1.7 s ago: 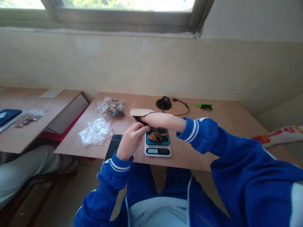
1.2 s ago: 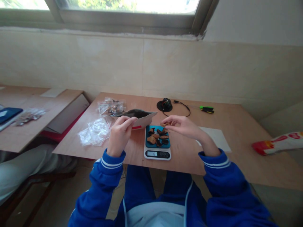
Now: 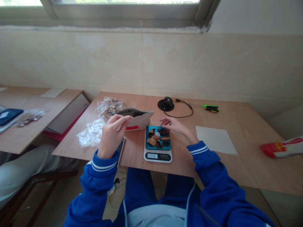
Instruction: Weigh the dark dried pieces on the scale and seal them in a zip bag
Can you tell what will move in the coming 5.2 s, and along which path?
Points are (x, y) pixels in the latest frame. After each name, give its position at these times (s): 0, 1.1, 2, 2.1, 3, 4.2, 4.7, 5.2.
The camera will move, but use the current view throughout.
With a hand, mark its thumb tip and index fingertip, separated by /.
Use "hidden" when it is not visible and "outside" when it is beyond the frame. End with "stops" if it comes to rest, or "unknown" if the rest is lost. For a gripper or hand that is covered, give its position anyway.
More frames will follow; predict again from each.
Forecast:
brown paper pouch with red label: (136, 120) (132, 120) (138, 111) (138, 112) (135, 112) stops
left hand: (128, 121)/(132, 119) (141, 132)/(149, 128) (133, 101)/(135, 94) (133, 105)/(133, 95) (96, 148)/(99, 146) (96, 151)/(98, 148) (96, 151)/(99, 148) (96, 142)/(95, 137)
right hand: (162, 126)/(160, 123) (148, 126)/(138, 125) (174, 129)/(167, 128) (176, 135)/(169, 135) (162, 130)/(159, 131) (163, 120)/(160, 117) (158, 126)/(157, 126) (184, 145)/(178, 144)

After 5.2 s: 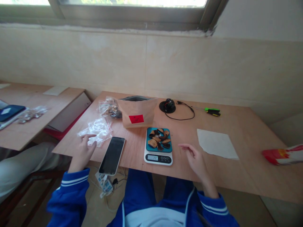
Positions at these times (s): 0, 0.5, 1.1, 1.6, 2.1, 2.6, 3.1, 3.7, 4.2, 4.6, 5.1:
clear zip bag: hidden hidden hidden (94, 130) (96, 130) (97, 129) (97, 130) (89, 131) (137, 143) (155, 137) (149, 132)
left hand: (96, 141)/(96, 136) (99, 136)/(99, 137) (102, 136)/(102, 137) (102, 136)/(101, 138) (96, 133)/(94, 133) (85, 127)/(83, 127) (85, 129)/(82, 128) (74, 128)/(72, 129) (134, 152)/(134, 152) (162, 136)/(156, 140) (144, 118)/(151, 125)
right hand: (185, 148)/(179, 146) (191, 155)/(183, 154) (173, 136)/(165, 134) (169, 131)/(165, 130) (163, 126)/(161, 126) (157, 132)/(153, 130) (158, 129)/(153, 125) (168, 134)/(166, 133) (148, 151)/(142, 139) (161, 134)/(153, 129) (147, 120)/(139, 123)

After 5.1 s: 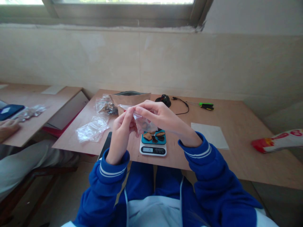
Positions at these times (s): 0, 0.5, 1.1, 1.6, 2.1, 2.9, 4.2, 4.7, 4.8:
clear zip bag: (139, 121) (143, 121) (141, 127) (151, 131) (140, 131) (154, 125) (155, 119) stops
left hand: (134, 108)/(142, 115) (147, 117)/(146, 121) (149, 128)/(147, 128) (144, 130)/(142, 128) (147, 129)/(144, 135) (138, 134)/(134, 144) (142, 112)/(145, 111) (140, 113)/(143, 112) (139, 113)/(142, 112)
right hand: (136, 109)/(130, 113) (143, 113)/(137, 110) (144, 123)/(138, 122) (155, 121)/(150, 123) (146, 137)/(146, 132) (167, 110)/(165, 110) (158, 134)/(154, 128) (162, 128)/(159, 127) (168, 123)/(165, 124)

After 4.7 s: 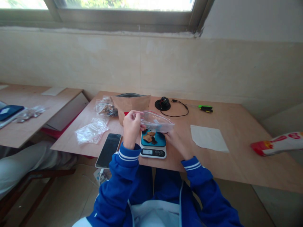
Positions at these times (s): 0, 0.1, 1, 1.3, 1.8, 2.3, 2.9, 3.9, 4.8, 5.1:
clear zip bag: (155, 122) (155, 122) (152, 127) (150, 123) (137, 120) (136, 121) (146, 125) (131, 121) (130, 120) (134, 121)
bunch of dark dried pieces: (151, 136) (151, 137) (155, 133) (153, 132) (143, 128) (144, 128) (154, 116) (135, 122) (135, 122) (138, 123)
left hand: (139, 115)/(143, 114) (138, 115)/(141, 114) (149, 118)/(154, 118) (139, 113)/(144, 115) (120, 112)/(127, 111) (118, 112)/(124, 111) (136, 115)/(142, 115) (116, 114)/(122, 112) (113, 114)/(119, 111) (118, 115)/(123, 112)
right hand: (161, 130)/(158, 129) (167, 125)/(165, 126) (157, 133)/(157, 136) (157, 121)/(150, 121) (145, 141)/(145, 132) (151, 138)/(151, 133) (146, 119)/(143, 109) (155, 129)/(153, 130) (148, 129)/(144, 123) (147, 127)/(146, 122)

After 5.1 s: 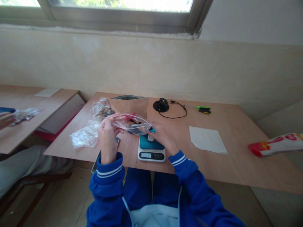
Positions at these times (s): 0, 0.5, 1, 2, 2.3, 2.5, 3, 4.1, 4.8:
clear zip bag: (132, 124) (147, 126) (160, 131) (166, 137) (167, 139) (165, 139) (163, 141) (153, 142) (153, 143)
bunch of dark dried pieces: (136, 128) (150, 129) (164, 134) (171, 138) (172, 140) (168, 142) (167, 143) (153, 146) (154, 146)
left hand: (115, 118)/(120, 115) (134, 117)/(138, 114) (149, 128)/(151, 129) (148, 128)/(147, 128) (149, 129)/(147, 130) (149, 129)/(148, 129) (145, 131)/(143, 131) (151, 135)/(150, 133) (149, 137)/(151, 135)
right hand: (146, 129)/(145, 124) (160, 119)/(162, 107) (176, 126)/(171, 127) (190, 132)/(184, 133) (191, 133)/(185, 135) (184, 134)/(180, 134) (182, 138)/(179, 138) (157, 137)/(156, 137) (157, 136)/(156, 138)

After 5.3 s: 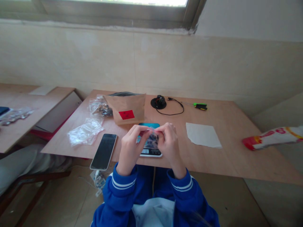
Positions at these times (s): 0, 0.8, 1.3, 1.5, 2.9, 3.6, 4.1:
clear zip bag: (151, 139) (150, 140) (154, 138) (154, 138) (152, 141) (141, 135) (100, 116)
bunch of dark dried pieces: (151, 141) (151, 142) (157, 140) (156, 140) (152, 143) (144, 136) (106, 118)
left hand: (149, 132)/(149, 132) (142, 132)/(143, 132) (145, 134)/(145, 133) (148, 134)/(148, 134) (145, 137)/(146, 137) (129, 133)/(130, 137) (74, 108)/(80, 115)
right hand: (158, 130)/(155, 134) (157, 133)/(158, 135) (165, 128)/(164, 129) (164, 129)/(162, 132) (158, 135)/(157, 137) (156, 125)/(146, 130) (127, 104)/(114, 102)

